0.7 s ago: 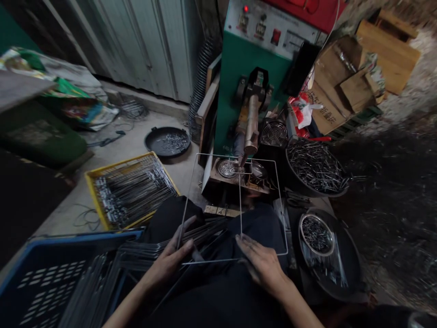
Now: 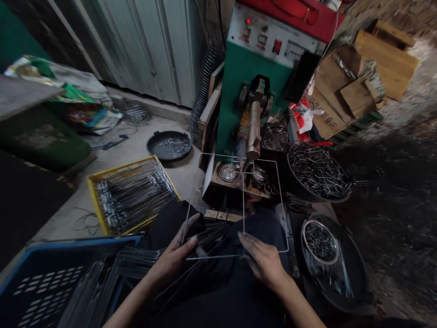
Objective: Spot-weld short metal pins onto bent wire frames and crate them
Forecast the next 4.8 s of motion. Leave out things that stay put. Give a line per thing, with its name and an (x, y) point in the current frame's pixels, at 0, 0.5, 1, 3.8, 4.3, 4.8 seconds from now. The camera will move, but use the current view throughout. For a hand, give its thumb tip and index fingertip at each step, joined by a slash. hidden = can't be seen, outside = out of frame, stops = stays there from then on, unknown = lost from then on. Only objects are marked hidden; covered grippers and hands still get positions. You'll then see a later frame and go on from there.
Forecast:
rectangular wire frame with crossbar: (238, 204) (240, 201) (240, 151) hidden (249, 193) (245, 194)
left hand: (198, 235)/(197, 216) (202, 232)/(199, 213) (210, 171)/(209, 157) unknown
right hand: (247, 255)/(240, 234) (246, 252)/(240, 231) (248, 185)/(248, 169) (310, 233)/(308, 230) (311, 220)/(310, 220) (267, 181)/(267, 184)

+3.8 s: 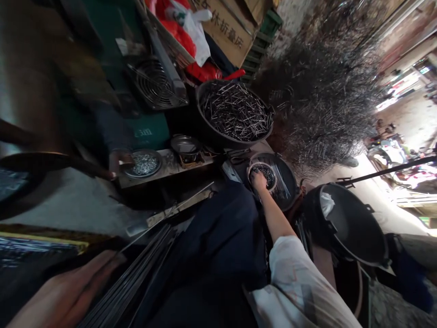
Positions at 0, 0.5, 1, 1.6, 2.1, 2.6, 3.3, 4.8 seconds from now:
rectangular wire frame with crossbar: hidden (153, 197) (145, 205) (135, 217) (106, 224) (81, 233) (69, 238) hidden
short metal pin: hidden hidden (169, 181) (161, 183) (138, 178) (115, 183) (110, 180) hidden
right hand: (254, 177)/(252, 175) (249, 172)/(249, 171) (174, 164)/(177, 168) (158, 169)/(167, 173) (133, 176)/(145, 183) (111, 185)/(127, 189) (104, 181)/(119, 187) (260, 177)/(263, 176)

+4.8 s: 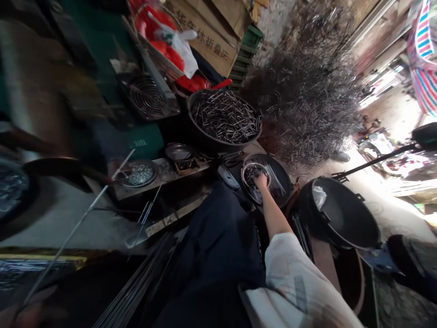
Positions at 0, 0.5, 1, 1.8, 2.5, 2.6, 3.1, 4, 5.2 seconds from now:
rectangular wire frame with crossbar: hidden hidden (136, 195) (116, 190) (119, 187) (120, 185) (116, 179) (111, 183) (109, 218)
short metal pin: hidden hidden hidden (115, 209) (113, 209) (115, 207) (114, 197) (112, 192) hidden
right hand: (255, 177)/(257, 176) (259, 177)/(260, 175) (248, 171)/(243, 167) (106, 211)/(124, 210) (108, 207)/(119, 205) (110, 205)/(120, 203) (106, 196)/(119, 196) (105, 193)/(120, 193) (150, 297)/(161, 292)

